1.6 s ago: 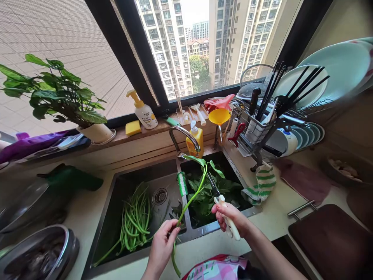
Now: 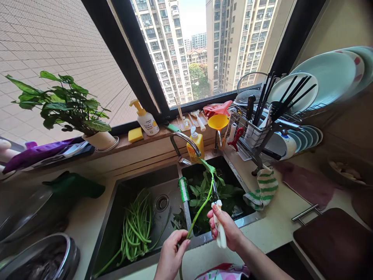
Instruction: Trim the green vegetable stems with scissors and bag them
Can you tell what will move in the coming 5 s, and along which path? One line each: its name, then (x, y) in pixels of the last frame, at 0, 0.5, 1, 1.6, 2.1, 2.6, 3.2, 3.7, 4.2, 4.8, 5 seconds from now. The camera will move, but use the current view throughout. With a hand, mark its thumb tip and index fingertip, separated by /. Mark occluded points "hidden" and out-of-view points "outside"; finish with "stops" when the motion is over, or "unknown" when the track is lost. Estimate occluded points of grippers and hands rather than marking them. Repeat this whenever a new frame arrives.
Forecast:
white-handled scissors: (217, 210) (215, 209) (215, 213) (221, 219) (220, 238) (218, 237) (204, 234) (204, 238) (182, 247) outside outside
long leafy green stem: (198, 213) (197, 212) (192, 210) (168, 230) (124, 229) hidden hidden hidden hidden hidden hidden
small bunch of green stems: (178, 221) (178, 221) (178, 221) (178, 221) (178, 221) (172, 229) (151, 211) (170, 207) (150, 224) outside outside
left hand: (190, 239)/(190, 239) (190, 237)/(190, 236) (184, 234)/(185, 233) (167, 233)/(170, 231) (129, 222)/(128, 223) (179, 235)/(169, 242) (156, 236)/(159, 232) (178, 245)/(179, 240) (164, 270)/(167, 267) outside outside
right hand: (213, 203)/(209, 215) (213, 201)/(206, 213) (211, 210)/(208, 218) (212, 219)/(214, 227) (210, 237)/(212, 239) (208, 232)/(212, 236) (196, 237)/(200, 241) (194, 247)/(201, 249) (173, 261)/(182, 261) outside outside

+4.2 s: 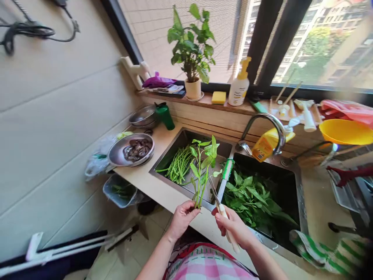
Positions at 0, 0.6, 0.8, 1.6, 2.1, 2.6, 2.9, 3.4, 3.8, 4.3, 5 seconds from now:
white-handled scissors: (222, 212) (133, 206) (110, 205) (113, 209) (114, 207) (110, 210) (112, 210) (111, 210) (108, 209) (114, 202) (115, 190)
small bunch of green stems: (202, 174) (119, 187) (98, 191) (83, 189) (84, 189) (87, 186) (83, 186) (85, 186) (86, 188) (86, 187) (92, 180)
left hand: (200, 209)/(201, 209) (127, 217)/(131, 214) (108, 216)/(112, 213) (98, 195)/(101, 195) (100, 194)/(104, 196) (99, 197)/(103, 194) (98, 196)/(102, 194) (103, 196)/(106, 192) (104, 198)/(105, 191) (102, 200)/(103, 198) (106, 194)/(107, 192)
right hand: (214, 213)/(215, 218) (119, 213)/(135, 213) (96, 211)/(113, 212) (105, 211)/(107, 219) (108, 208)/(109, 216) (101, 213)/(107, 218) (101, 215)/(111, 216) (101, 214)/(107, 219) (98, 212)/(104, 217) (107, 203)/(110, 211) (110, 197)/(113, 192)

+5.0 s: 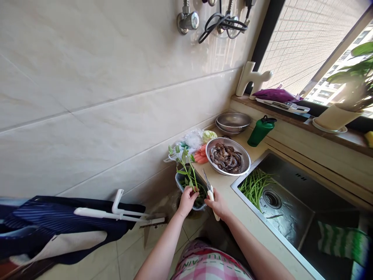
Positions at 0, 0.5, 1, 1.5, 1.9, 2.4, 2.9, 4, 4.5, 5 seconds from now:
white-handled scissors: (210, 194) (205, 194) (206, 203) (212, 208) (209, 209) (207, 210) (207, 210) (229, 223) outside outside
small bunch of green stems: (188, 170) (185, 168) (188, 172) (189, 176) (191, 177) (191, 178) (190, 179) (200, 185) (320, 236) outside
left hand: (199, 192)/(199, 191) (196, 191)/(197, 190) (195, 197)/(196, 202) (194, 200)/(196, 198) (196, 200)/(198, 199) (195, 202)/(198, 198) (195, 203)/(198, 199) (197, 216)/(200, 212) (307, 274)/(302, 269) outside
right hand: (205, 199)/(207, 195) (203, 203)/(207, 201) (209, 211)/(214, 206) (205, 209)/(208, 216) (203, 203)/(202, 218) (200, 208)/(203, 217) (199, 209)/(203, 218) (221, 226)/(224, 227) outside outside

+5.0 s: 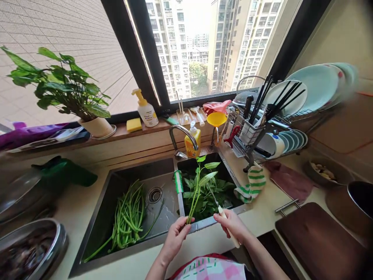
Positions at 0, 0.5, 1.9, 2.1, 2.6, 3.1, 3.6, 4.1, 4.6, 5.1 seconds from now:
white-handled scissors: (223, 215) (217, 210) (218, 202) (217, 198) (223, 199) (225, 196) (209, 212) (175, 246) outside outside
small bunch of green stems: (197, 189) (197, 185) (198, 187) (198, 192) (197, 199) (192, 195) (176, 202) (119, 252) outside outside
left hand: (191, 224)/(194, 220) (191, 217)/(195, 212) (193, 218)/(196, 217) (192, 219)/(196, 219) (186, 216)/(191, 213) (191, 213)/(193, 212) (181, 202)/(179, 201) (133, 244)/(132, 244) outside outside
right hand: (213, 215)/(220, 220) (209, 213)/(215, 214) (209, 202)/(216, 206) (208, 199)/(216, 203) (220, 201)/(218, 211) (222, 198)/(223, 209) (207, 225)/(207, 220) (166, 264)/(173, 258) outside outside

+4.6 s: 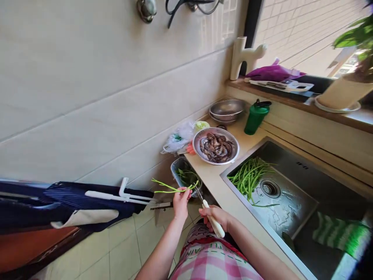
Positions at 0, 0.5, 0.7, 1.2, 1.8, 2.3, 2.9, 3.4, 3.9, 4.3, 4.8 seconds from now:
white-handled scissors: (207, 209) (198, 193) (196, 192) (206, 196) outside outside outside outside outside outside outside
small bunch of green stems: (173, 189) (171, 180) (171, 180) (177, 177) (269, 188) (297, 235) (310, 221) (222, 188) (176, 177) (271, 187) (259, 187)
loose green leaf: (288, 240) (288, 240) (288, 240) (288, 240) (288, 240) (287, 242) (308, 227) (224, 183) hidden hidden hidden
left hand: (190, 190)/(186, 190) (185, 177)/(183, 179) (185, 178)/(184, 178) (189, 183)/(188, 183) (265, 198)/(269, 196) (300, 235)/(296, 237) (332, 250)/(317, 248) (238, 200)/(233, 198) (192, 178)/(190, 182) (274, 197)/(273, 198) (280, 204)/(276, 204)
right hand: (199, 210)/(203, 215) (192, 191)/(193, 200) (190, 190)/(191, 198) (198, 202)/(205, 203) outside outside outside unknown

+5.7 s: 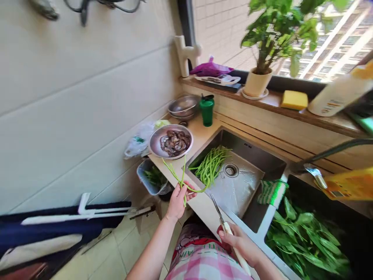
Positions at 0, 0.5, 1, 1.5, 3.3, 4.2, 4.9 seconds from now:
white-handled scissors: (226, 229) (159, 207) (155, 191) (183, 199) hidden (255, 241) (171, 203)
small bunch of green stems: (175, 176) (114, 188) (127, 173) (145, 179) hidden (221, 177) (127, 189)
thin curved green stem: (197, 190) (145, 190) (143, 180) (150, 177) hidden (222, 180) (136, 183)
bare green stem: hidden hidden hidden hidden hidden (239, 199) (154, 187)
left hand: (187, 185)/(188, 185) (126, 193)/(131, 190) (136, 177)/(139, 177) (152, 187)/(153, 185) unknown
right hand: (218, 232)/(222, 237) (148, 210)/(155, 217) (147, 190)/(151, 196) (175, 203)/(180, 205) unknown

